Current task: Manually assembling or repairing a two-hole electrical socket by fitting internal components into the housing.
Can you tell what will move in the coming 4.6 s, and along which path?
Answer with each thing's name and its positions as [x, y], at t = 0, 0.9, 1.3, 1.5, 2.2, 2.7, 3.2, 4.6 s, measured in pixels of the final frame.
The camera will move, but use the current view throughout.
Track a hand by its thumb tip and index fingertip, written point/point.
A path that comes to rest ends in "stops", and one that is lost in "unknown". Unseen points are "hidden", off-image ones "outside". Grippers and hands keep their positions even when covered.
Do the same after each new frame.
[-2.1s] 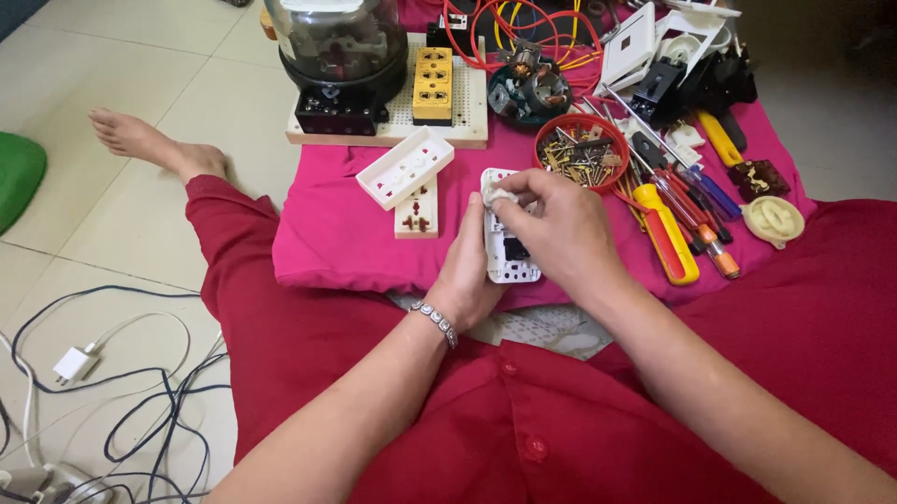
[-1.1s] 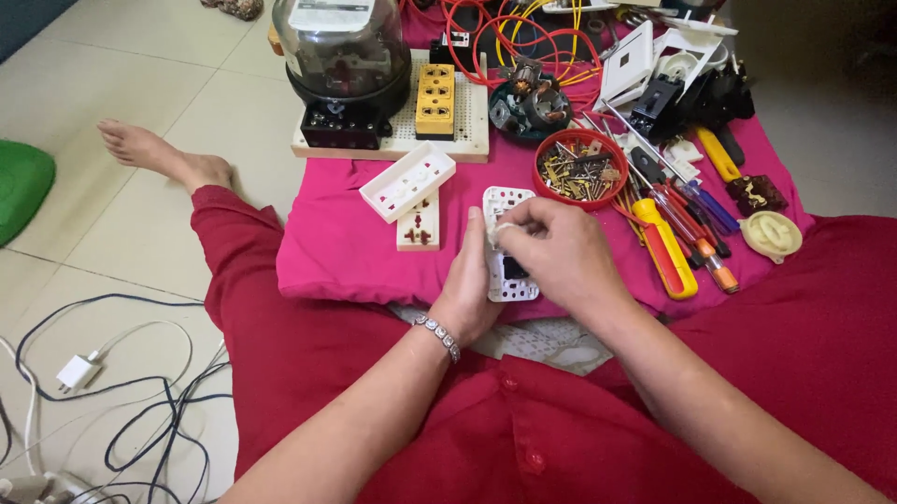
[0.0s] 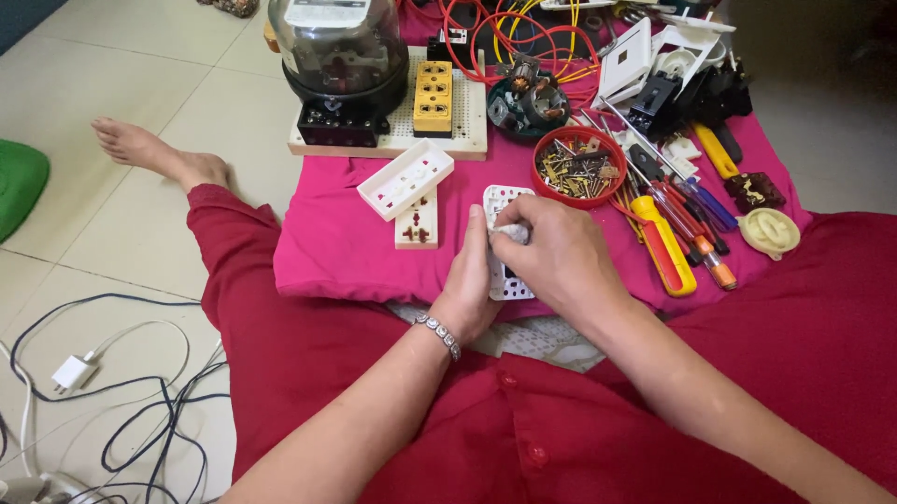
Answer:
white socket plate with switch: [509, 244] [510, 242] [501, 238] [498, 237] [500, 235] [501, 237] [503, 239] [484, 229]
small crumpled white wipe: [509, 234] [514, 227] [501, 233] [499, 263] [494, 282] [536, 245] [537, 249] [512, 276]
left hand: [488, 204]/[521, 224] [475, 196]/[527, 206] [472, 199]/[521, 209] [467, 202]/[509, 213] [471, 200]/[505, 212] [462, 199]/[514, 204] [462, 202]/[517, 208] [438, 203]/[500, 203]
right hand: [494, 236]/[498, 223] [516, 212]/[520, 203] [485, 235]/[488, 220] [489, 264]/[491, 258] [489, 282]/[500, 284] [543, 244]/[542, 227] [540, 253]/[539, 244] [504, 285]/[502, 271]

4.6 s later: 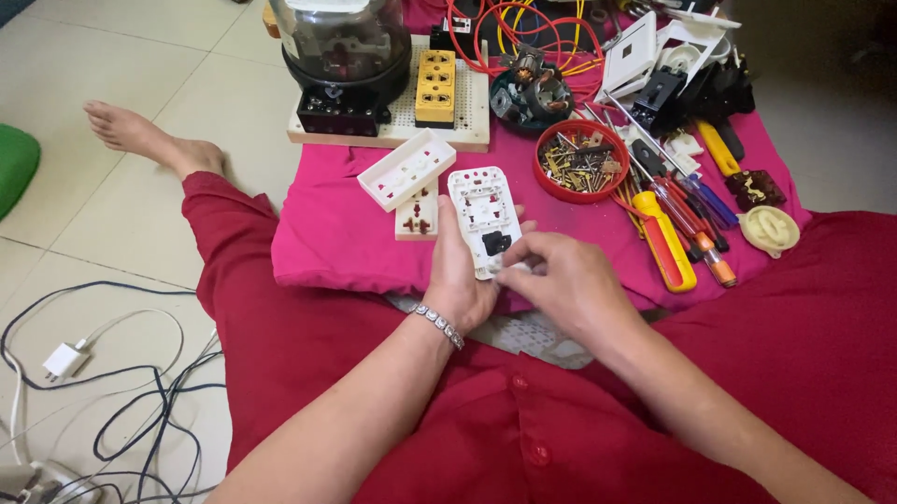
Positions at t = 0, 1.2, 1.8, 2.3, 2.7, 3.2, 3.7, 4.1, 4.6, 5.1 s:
small crumpled white wipe: [513, 270] [510, 260] [492, 270] [488, 270] [488, 274] [505, 268] [489, 269] [511, 264] [480, 258] [479, 260]
right hand: [505, 278]/[503, 264] [509, 266]/[520, 252] [495, 272]/[480, 263] [492, 278]/[470, 259] [486, 288]/[472, 265] [497, 273]/[493, 263] [483, 272]/[480, 262] [499, 268]/[502, 261] [476, 267]/[467, 250] [471, 265]/[466, 250]

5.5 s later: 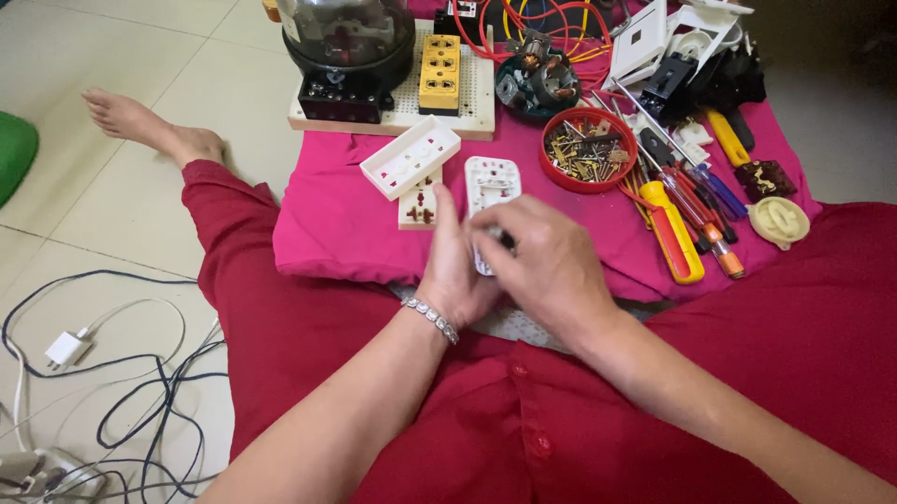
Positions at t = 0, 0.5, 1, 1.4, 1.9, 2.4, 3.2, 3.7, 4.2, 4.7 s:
white socket plate with switch: [493, 213] [514, 229] [513, 221] [498, 210] [503, 210] [504, 229] [502, 236] [527, 229] [497, 215] [516, 242]
small crumpled white wipe: [491, 234] [521, 209] [521, 210] [532, 219] [537, 198] [533, 214] [530, 227] [549, 215] [556, 181] [527, 206]
left hand: [436, 183]/[516, 196] [479, 182]/[542, 192] [477, 178]/[537, 186] [451, 167]/[522, 172] [457, 172]/[506, 174] [480, 187]/[484, 183] [475, 198]/[472, 164] [574, 222]/[507, 164] [469, 170]/[519, 190] [504, 190]/[548, 215]
right hand: [475, 236]/[472, 224] [516, 214]/[514, 201] [525, 212]/[530, 205] [530, 222]/[528, 206] [549, 194]/[546, 180] [538, 200]/[541, 195] [532, 222]/[530, 228] [549, 208]/[548, 220] [570, 176]/[568, 180] [536, 193]/[538, 174]

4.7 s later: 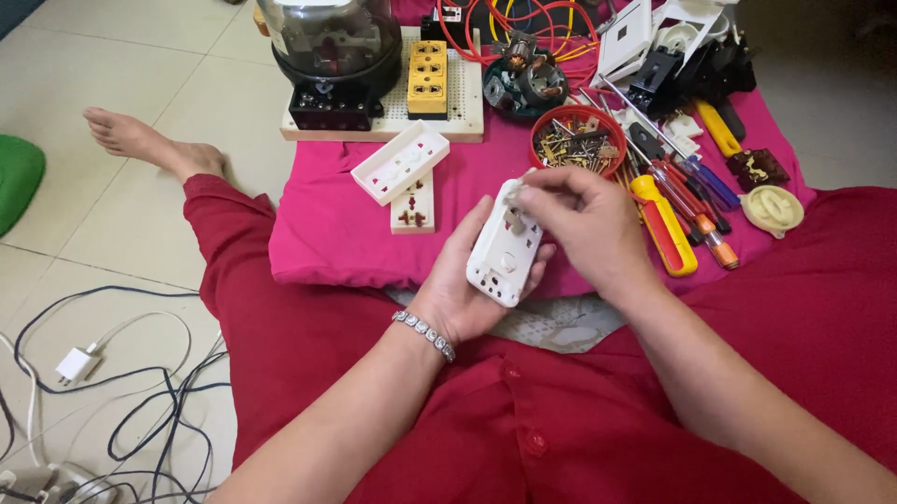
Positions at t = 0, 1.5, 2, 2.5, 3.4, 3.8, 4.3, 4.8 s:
white socket plate with switch: [506, 244] [500, 225] [505, 229] [509, 230] [511, 234] stops
small crumpled white wipe: [514, 207] [489, 185] [498, 181] [507, 190] [521, 188] [521, 196] [535, 200] [540, 201]
left hand: [491, 192]/[536, 215] [499, 176]/[536, 196] [486, 181]/[531, 194] [496, 177]/[532, 190] [507, 187]/[525, 196] [509, 192]/[525, 199] stops
right hand: [522, 195]/[524, 176] [498, 184]/[499, 173] [499, 181]/[503, 169] [516, 172]/[514, 169] [526, 187]/[532, 174] [526, 188]/[525, 180] [539, 200]/[535, 202] [535, 204]/[535, 194]

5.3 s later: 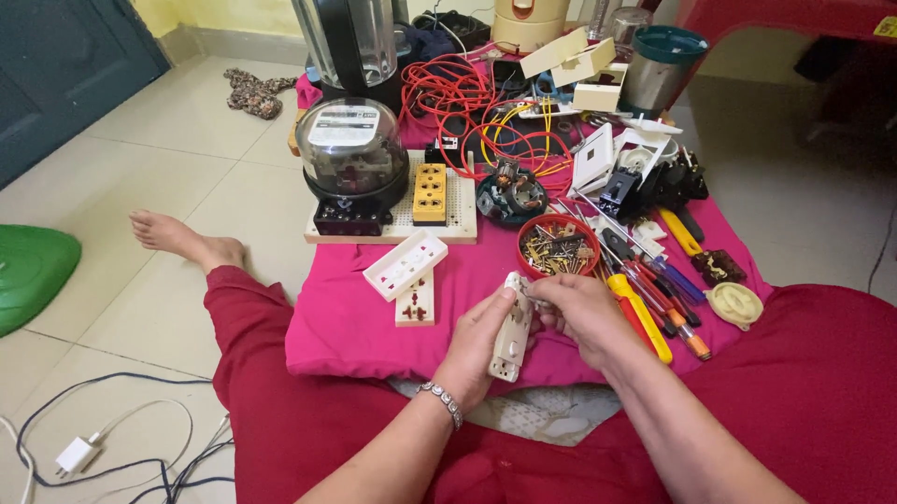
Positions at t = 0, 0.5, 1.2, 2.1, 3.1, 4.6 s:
white socket plate with switch: [512, 328] [511, 327] [508, 326] [506, 325] [503, 305] [510, 306]
small crumpled white wipe: [528, 291] [529, 295] [526, 300] [519, 292] [504, 276] [517, 274]
left hand: [514, 294]/[516, 289] [513, 293]/[516, 287] [508, 293]/[517, 292] [506, 291]/[518, 297] [503, 276]/[511, 283] [506, 278]/[518, 281]
right hand: [526, 291]/[527, 292] [529, 287]/[529, 288] [527, 290]/[523, 287] [526, 284]/[524, 273] [513, 265]/[511, 254] [519, 261]/[518, 250]

